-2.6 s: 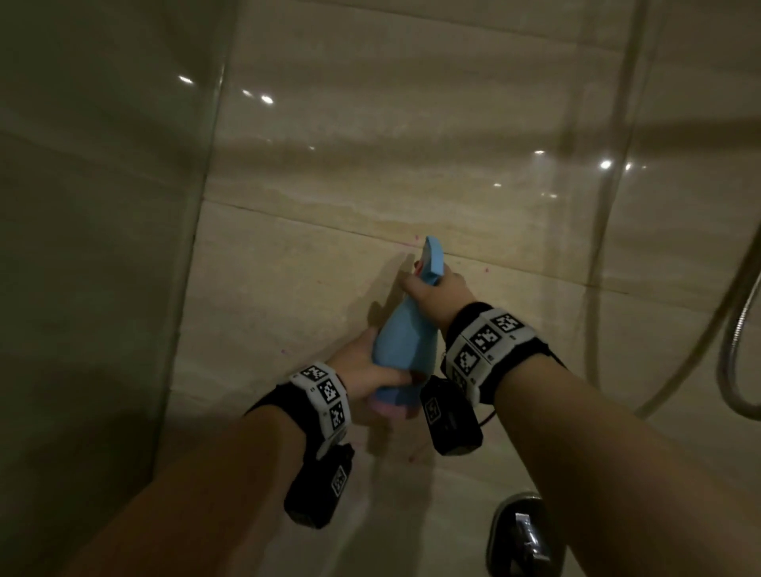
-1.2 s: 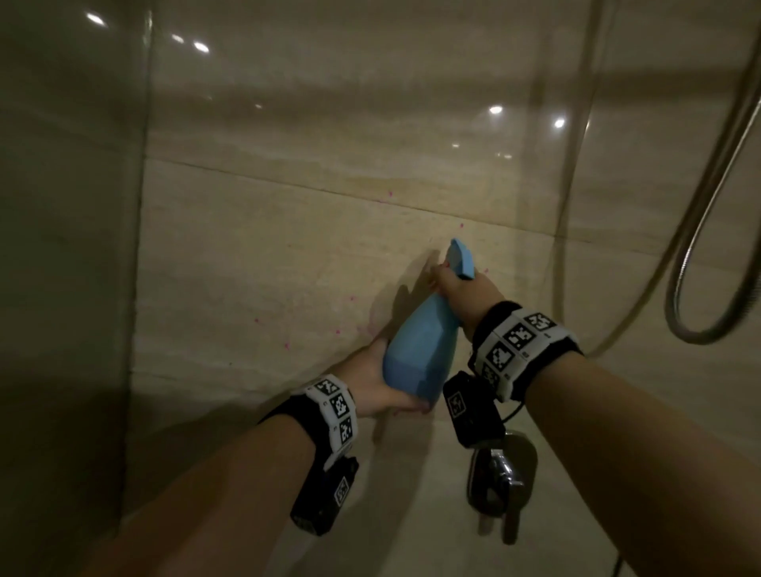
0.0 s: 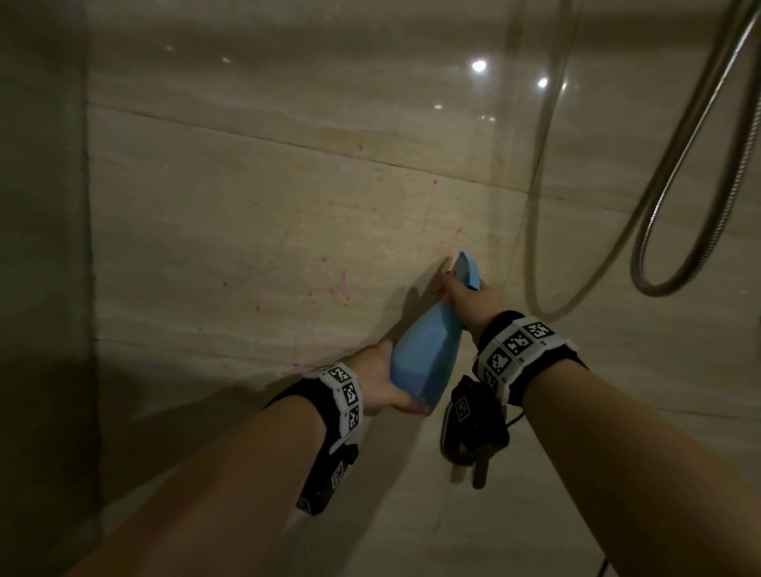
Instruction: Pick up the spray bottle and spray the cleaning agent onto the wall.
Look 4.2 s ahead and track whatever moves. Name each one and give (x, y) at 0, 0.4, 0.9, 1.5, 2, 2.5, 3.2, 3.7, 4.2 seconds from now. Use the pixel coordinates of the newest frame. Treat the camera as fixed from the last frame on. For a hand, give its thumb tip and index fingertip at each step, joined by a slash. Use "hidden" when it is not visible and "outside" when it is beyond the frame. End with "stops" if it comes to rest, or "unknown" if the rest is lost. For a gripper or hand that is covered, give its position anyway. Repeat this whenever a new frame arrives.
blue spray bottle: (432, 341) (436, 348) (388, 368) (293, 364) (205, 395) (186, 444) (234, 465) (294, 454) (332, 459)
left hand: (434, 411)/(405, 353) (444, 422)/(412, 352) (393, 446)/(367, 377) (297, 445)/(280, 380) (217, 480)/(210, 420) (189, 535)/(187, 462) (224, 548)/(223, 490) (286, 544)/(278, 474) (319, 544)/(312, 470)
right hand: (438, 272)/(445, 283) (441, 280)/(439, 294) (386, 297)/(390, 314) (281, 295)/(289, 309) (187, 323)/(203, 342) (168, 370)/(195, 378) (225, 389)/(244, 396) (293, 381)/(313, 381) (334, 388)/(350, 385)

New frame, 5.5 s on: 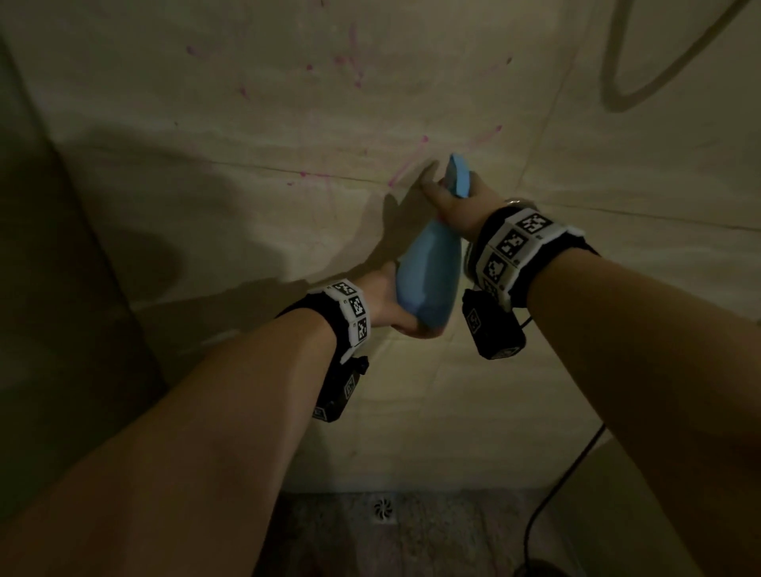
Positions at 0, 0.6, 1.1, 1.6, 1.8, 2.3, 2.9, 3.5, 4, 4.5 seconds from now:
blue spray bottle: (433, 261) (324, 308) (316, 319) (374, 284) (380, 277) (391, 275) (466, 331) (694, 455) (670, 511) (572, 554)
left hand: (422, 329)/(405, 275) (347, 369)/(324, 324) (337, 373)/(325, 344) (375, 346)/(355, 296) (386, 340)/(363, 292) (391, 334)/(372, 279) (454, 338)/(445, 347) (572, 424)/(520, 373) (568, 457)/(538, 405) (513, 492)/(492, 449)
right hand: (422, 176)/(441, 182) (311, 225)/(333, 233) (312, 235)/(339, 241) (373, 197)/(387, 213) (380, 191)/(397, 202) (394, 176)/(432, 186) (520, 231)/(512, 262) (650, 329)/(648, 344) (623, 418)/(646, 444) (560, 492)/(569, 490)

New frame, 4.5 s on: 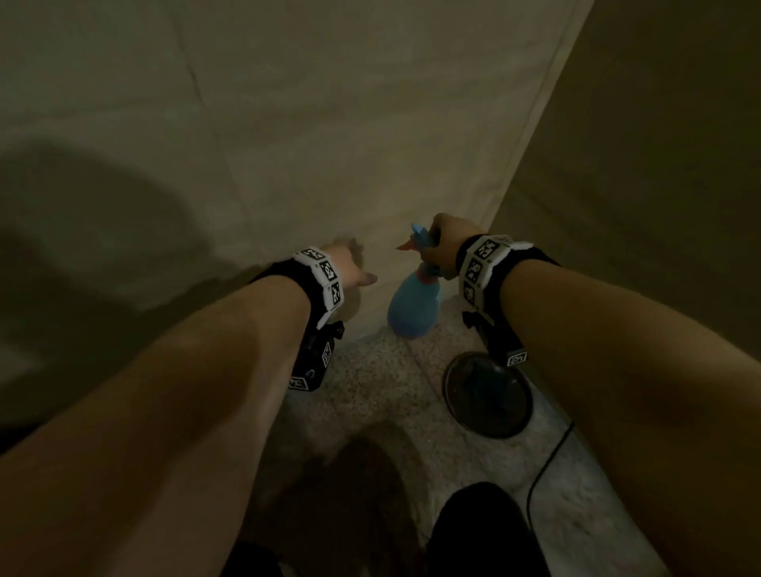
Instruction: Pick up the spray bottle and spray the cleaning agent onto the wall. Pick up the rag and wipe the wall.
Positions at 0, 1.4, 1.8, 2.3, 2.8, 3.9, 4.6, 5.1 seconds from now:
blue spray bottle: (417, 293) (387, 373) (389, 373) (399, 363) stops
dark teal rag: (489, 387) (489, 387) (489, 387) (489, 387) (487, 380) (482, 374) (472, 287) (506, 145)
left hand: (372, 277)/(342, 245) (359, 361)/(351, 351) (374, 363)/(367, 348) (411, 349)/(405, 331) (453, 361)/(448, 346) (460, 357)/(454, 344) (441, 300)/(437, 271) (456, 157)/(454, 130)
right hand: (422, 251)/(432, 243) (395, 360)/(396, 350) (392, 362)/(394, 354) (436, 366)/(435, 366) (486, 390)/(494, 379) (497, 358)/(502, 360) (491, 272)/(490, 267) (536, 116)/(532, 106)

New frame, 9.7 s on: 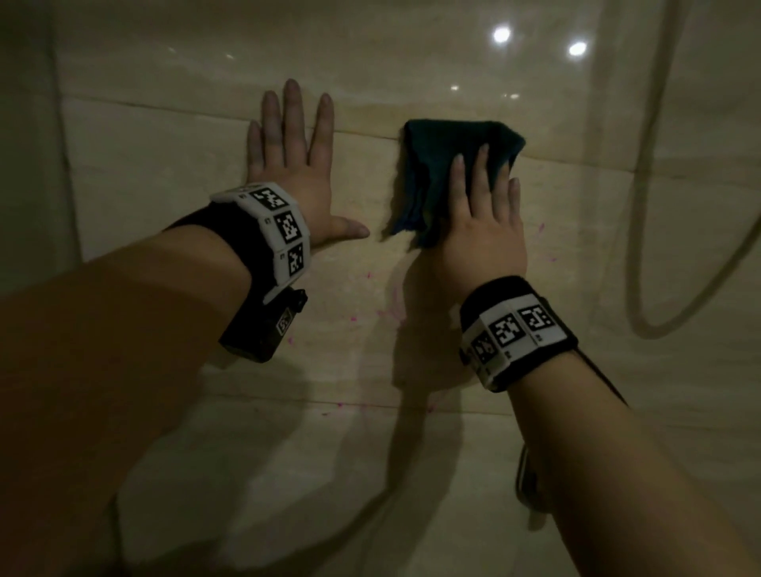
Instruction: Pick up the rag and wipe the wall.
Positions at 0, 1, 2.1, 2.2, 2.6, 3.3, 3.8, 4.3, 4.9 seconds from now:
dark teal rag: (455, 176) (499, 182) (540, 215) (541, 218) (543, 243) (535, 289) (518, 312) (521, 305) (493, 306)
left hand: (367, 228)/(322, 94) (381, 226)/(333, 128) (445, 266)/(440, 155) (446, 267)/(440, 156) (444, 265)/(438, 157) (445, 267)/(435, 173) (440, 264)/(432, 174) (433, 301)/(420, 218) (411, 312)/(404, 241)
right hand: (436, 216)/(460, 150) (478, 222)/(505, 157) (519, 252)/(548, 189) (530, 250)/(550, 193) (528, 273)/(536, 213) (511, 319)/(525, 264) (495, 339)/(503, 287) (494, 338)/(508, 287) (459, 334)/(482, 284)

